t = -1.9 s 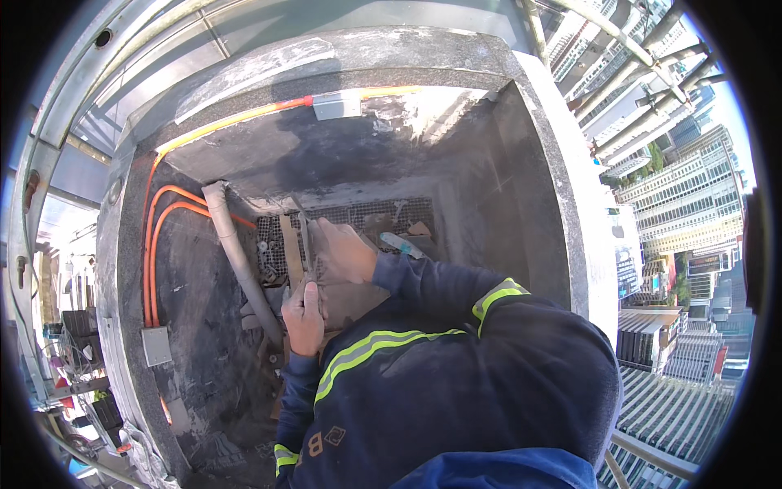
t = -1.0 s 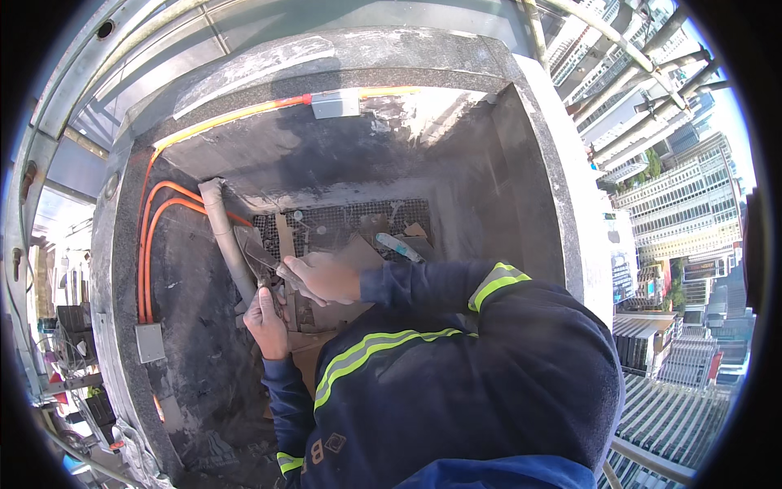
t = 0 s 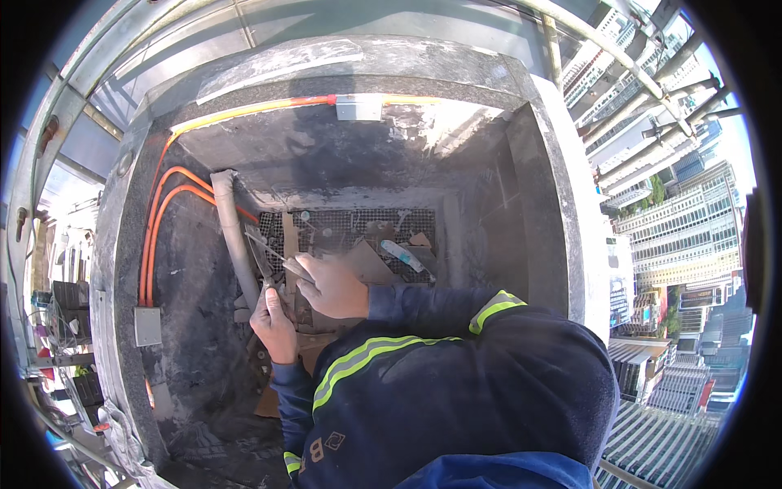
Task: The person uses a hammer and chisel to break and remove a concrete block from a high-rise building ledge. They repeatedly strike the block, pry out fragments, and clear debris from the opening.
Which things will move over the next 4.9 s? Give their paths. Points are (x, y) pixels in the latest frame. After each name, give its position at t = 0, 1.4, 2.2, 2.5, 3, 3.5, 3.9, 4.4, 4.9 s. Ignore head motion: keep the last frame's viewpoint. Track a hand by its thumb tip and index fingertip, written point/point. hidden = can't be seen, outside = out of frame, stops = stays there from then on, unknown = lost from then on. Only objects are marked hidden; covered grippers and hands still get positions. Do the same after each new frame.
wide-blade putty knife: (264, 268) (264, 262) (268, 262) (291, 252) (324, 182) (372, 141) (352, 144) (350, 150) (319, 157)
narrow-blade putty knife: (281, 258) (276, 242) (268, 223) (297, 210) (351, 178) (391, 135) (374, 135) (372, 154) (387, 153)
left hand: (269, 290)/(286, 301) (277, 285)/(275, 280) (276, 295)/(280, 288) (290, 275)/(304, 283) (315, 199)/(326, 223) (361, 157)/(368, 181) (348, 165)/(354, 186) (345, 167)/(353, 189) (320, 181)/(316, 179)
right hand: (303, 274)/(300, 255) (279, 257)/(271, 246) (282, 246)/(283, 255) (297, 233)/(297, 201) (357, 208)/(361, 178) (399, 155)/(395, 139) (388, 152)/(380, 141) (384, 171)/(376, 155) (400, 175)/(394, 158)

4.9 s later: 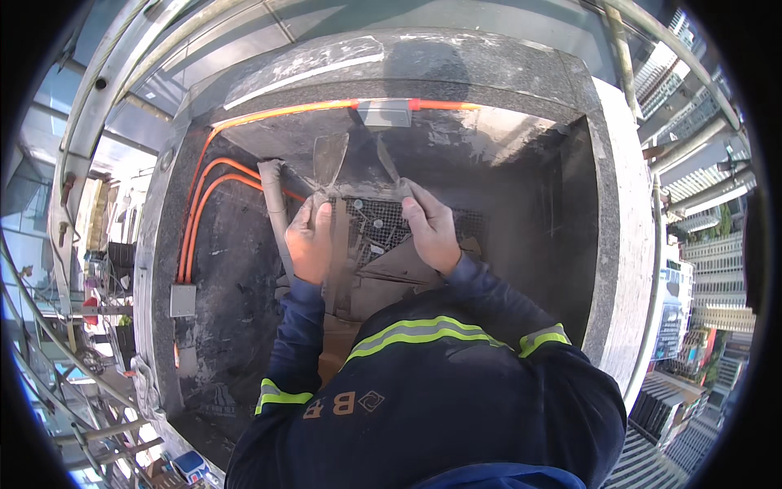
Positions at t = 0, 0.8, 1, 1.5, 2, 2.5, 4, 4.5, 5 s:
wide-blade putty knife: (325, 177) (377, 227) (337, 273) (308, 361) (316, 331) (327, 334) (325, 332) (327, 332) (331, 343)
narrow-blade putty knife: (395, 176) (384, 170) (505, 49) (592, 90) (588, 94) (581, 100) (589, 99) (572, 64) (565, 56)
left hand: (322, 204)/(324, 199) (376, 252)/(359, 238) (346, 287)/(330, 281) (320, 366)/(312, 370) (327, 339)/(313, 340) (336, 341)/(329, 343) (334, 343)/(326, 342) (338, 342)/(328, 342) (342, 352)/(332, 353)
right hand: (405, 203)/(404, 180) (397, 194)/(397, 167) (515, 67)/(526, 50) (596, 92)/(602, 90) (589, 102)/(591, 97) (589, 111)/(593, 111) (591, 104)/(589, 106) (572, 69)/(578, 77) (561, 57)/(564, 63)

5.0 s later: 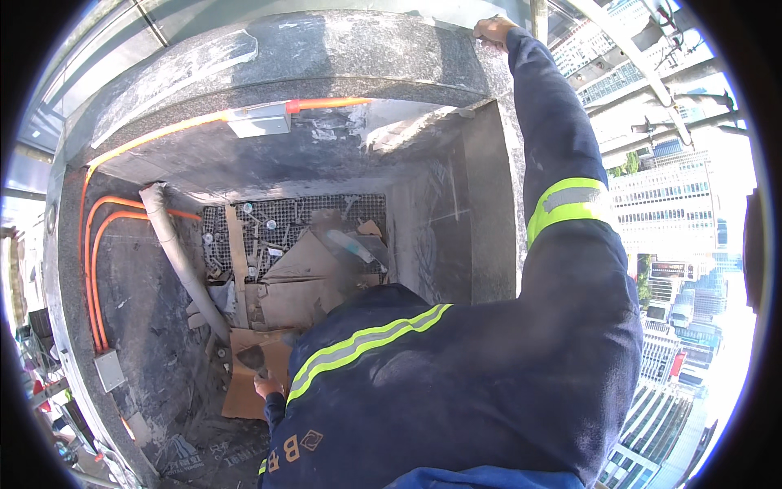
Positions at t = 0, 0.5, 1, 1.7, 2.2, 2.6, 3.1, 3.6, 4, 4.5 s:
wide-blade putty knife: (257, 363) (250, 353) (246, 351) (239, 339) (243, 350) (243, 355) (226, 342) (202, 396) (197, 448) (215, 459)
narrow-blade putty knife: (475, 33) (502, 60) (515, 76) (501, 84) (449, 53) (499, 67) (220, 191) (183, 382) (175, 429) outside
left hand: (270, 369)/(261, 372) (262, 358)/(258, 362) (257, 356)/(253, 360) (252, 346)/(248, 351) (253, 355)/(243, 360) (253, 358)/(245, 364) (235, 347)/(244, 353) (219, 408)/(226, 396) (209, 455)/(208, 442) (229, 467)/(221, 454)
right hand: (471, 34)/(473, 40) (503, 61)/(502, 65) (517, 82)/(518, 77) (504, 91)/(504, 85) (466, 64)/(468, 58) (501, 74)/(502, 70) (228, 202)/(229, 188) (202, 386)/(190, 379) (192, 434)/(192, 430) outside

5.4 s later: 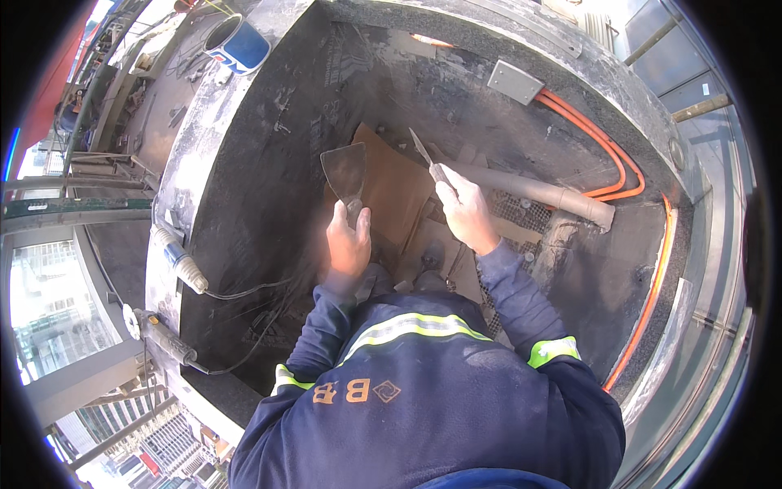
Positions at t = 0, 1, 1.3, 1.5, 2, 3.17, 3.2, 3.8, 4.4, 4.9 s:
wide-blade putty knife: (348, 188) (266, 193) (294, 194) (292, 182) (295, 187) (296, 187) (297, 189) (288, 185) (289, 200) (289, 202)
narrow-blade putty knife: (431, 165) (325, 182) (308, 171) (292, 210) (299, 214) (313, 209) (318, 192) (278, 203) (286, 191) (314, 182)
left hand: (365, 214)/(358, 203) (285, 213)/(288, 203) (308, 224)/(311, 214) (311, 220)/(314, 214) (311, 221)/(315, 213) (307, 215)/(305, 208) (307, 214)/(303, 206) (312, 216)/(300, 206) (305, 219)/(293, 211) (305, 213)/(292, 207)
right hand: (441, 182)/(438, 168) (337, 202)/(336, 180) (319, 186)/(318, 167) (313, 227)/(308, 206) (320, 227)/(314, 210) (336, 221)/(330, 195) (334, 221)/(328, 196) (299, 228)/(288, 199) (304, 213)/(299, 188) (326, 198)/(325, 174)

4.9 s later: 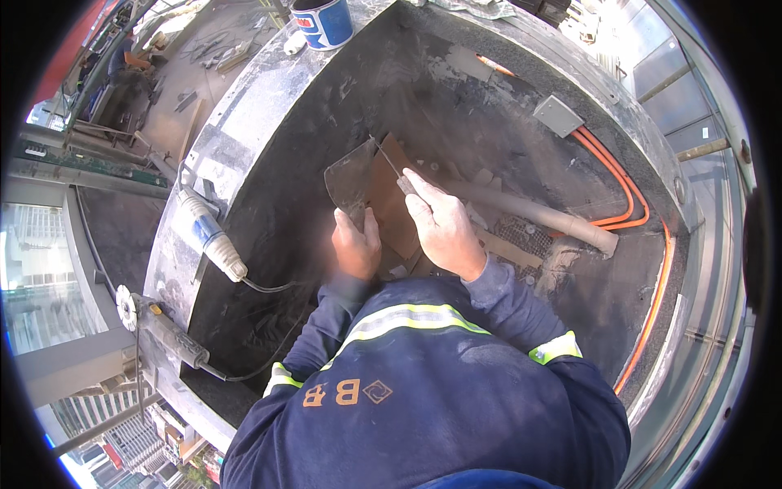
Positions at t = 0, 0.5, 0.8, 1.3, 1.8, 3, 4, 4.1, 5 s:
wide-blade putty knife: (352, 194) (379, 191) (379, 184) (354, 168) (405, 193) (369, 168) (406, 191) (390, 187) (360, 196)
narrow-blade putty knife: (398, 175) (404, 167) (450, 154) (406, 196) (411, 165) (400, 185) (414, 166) (410, 185) (383, 184)
left hand: (368, 208)/(354, 200) (393, 218)/(383, 208) (381, 213)/(382, 202) (354, 199)/(354, 183) (400, 225)/(396, 205) (366, 191)/(366, 177) (398, 224)/(394, 204) (388, 215)/(384, 197) (378, 212)/(369, 196)
right hand: (413, 192)/(408, 169) (423, 182)/(409, 199) (465, 172)/(446, 188) (408, 213)/(407, 216) (416, 196)/(414, 172) (416, 201)/(417, 176) (422, 192)/(425, 166) (416, 217)/(416, 188) (400, 212)/(398, 181)

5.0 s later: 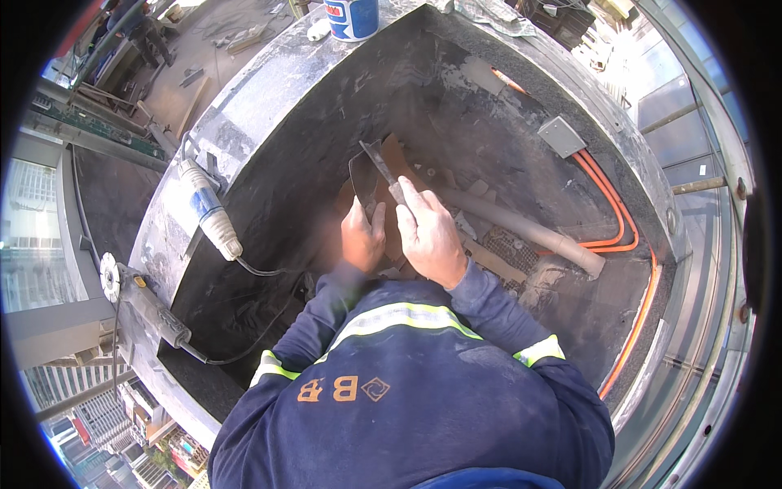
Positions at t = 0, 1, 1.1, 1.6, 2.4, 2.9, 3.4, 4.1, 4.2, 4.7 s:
wide-blade putty knife: (364, 189) (387, 202) (398, 209) (349, 234) (322, 237) (345, 228) (335, 221) (333, 145) (324, 146) (277, 147)
narrow-blade putty knife: (391, 180) (453, 194) (457, 170) (358, 77) outside outside outside (376, 75) (372, 81) (378, 74)
left hand: (380, 207)/(373, 191) (360, 220)/(374, 187) (371, 225)/(385, 193) (341, 257)/(341, 233) (328, 251)/(318, 241) (354, 242)/(343, 235) (342, 241)/(329, 233) (321, 186)/(329, 171) (314, 188)/(320, 169) (269, 199)/(271, 175)
right hand: (404, 209)/(406, 179) (478, 211)/(470, 189) (471, 177)/(465, 162) (366, 81)/(364, 100) outside outside outside (415, 78)/(387, 57) (411, 85)/(382, 65) (409, 76)/(392, 65)

